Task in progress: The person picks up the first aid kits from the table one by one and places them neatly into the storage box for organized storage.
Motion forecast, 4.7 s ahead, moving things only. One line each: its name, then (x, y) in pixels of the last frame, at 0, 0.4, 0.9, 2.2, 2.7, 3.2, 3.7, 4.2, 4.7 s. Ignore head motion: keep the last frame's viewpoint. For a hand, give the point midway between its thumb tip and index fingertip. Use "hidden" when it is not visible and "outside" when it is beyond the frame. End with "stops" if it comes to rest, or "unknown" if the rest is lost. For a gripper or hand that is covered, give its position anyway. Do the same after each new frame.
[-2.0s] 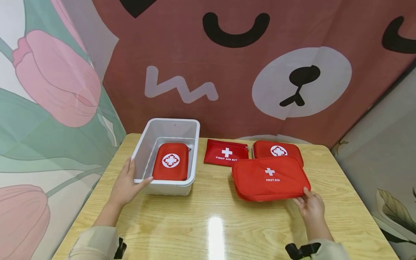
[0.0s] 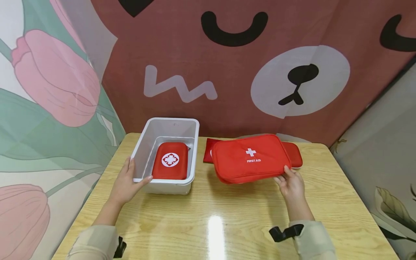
large red first aid bag: (251, 157) (246, 156) (240, 151) (223, 147) (215, 143) (208, 142) (200, 141) (194, 140) (188, 139)
right hand: (287, 166) (283, 165) (278, 160) (261, 153) (254, 146) (245, 142) (238, 138) (231, 134) (222, 130)

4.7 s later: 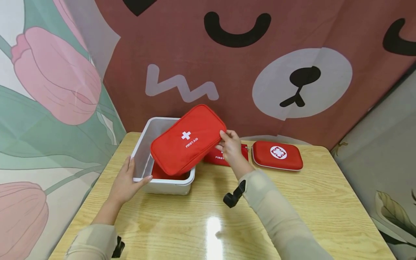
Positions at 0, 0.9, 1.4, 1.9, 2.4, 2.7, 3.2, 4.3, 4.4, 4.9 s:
large red first aid bag: (188, 139) (178, 143) (173, 145) (168, 151) (168, 150) (168, 151) (171, 154) stops
right hand: (224, 131) (208, 127) (199, 127) (190, 132) (191, 135) (191, 135) (203, 137) (227, 152) (229, 153) (240, 157)

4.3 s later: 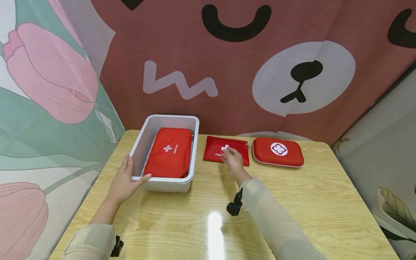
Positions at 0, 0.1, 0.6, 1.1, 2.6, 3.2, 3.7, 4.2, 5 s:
right hand: (226, 149) (229, 150) (240, 154) (249, 160) (244, 166) (245, 166) (245, 164) (250, 157) (255, 148)

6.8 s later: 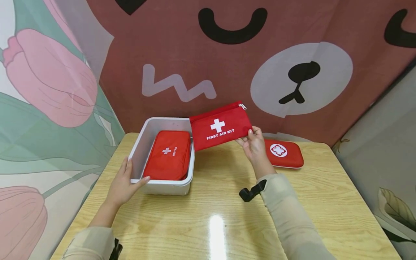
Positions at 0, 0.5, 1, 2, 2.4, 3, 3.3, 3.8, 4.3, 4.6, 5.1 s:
flat red first aid zipper pouch: (220, 126) (209, 127) (198, 135) (181, 148) (175, 151) (169, 152) (167, 152) (168, 155) stops
right hand: (253, 128) (243, 127) (230, 129) (207, 130) (198, 131) (188, 133) (187, 135) (192, 133) (212, 134) (229, 137) (242, 148)

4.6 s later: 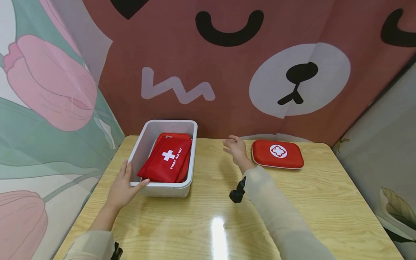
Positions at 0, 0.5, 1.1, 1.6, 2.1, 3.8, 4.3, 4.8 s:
red hard-shell first aid case: (278, 154) (278, 154) (278, 154) (278, 154) (278, 154) hidden (277, 155) (271, 147)
right hand: (228, 138) (242, 149) (259, 162) (269, 167) (274, 162) unknown

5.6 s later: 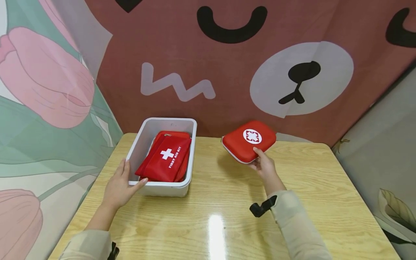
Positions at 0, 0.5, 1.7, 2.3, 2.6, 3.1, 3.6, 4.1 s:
red hard-shell first aid case: (249, 141) (237, 142) (206, 138) (193, 140) (187, 142) (176, 144) (168, 145) (161, 150)
right hand: (256, 149) (245, 151) (217, 148) (204, 150) (199, 150) (188, 151) (179, 152) (171, 155)

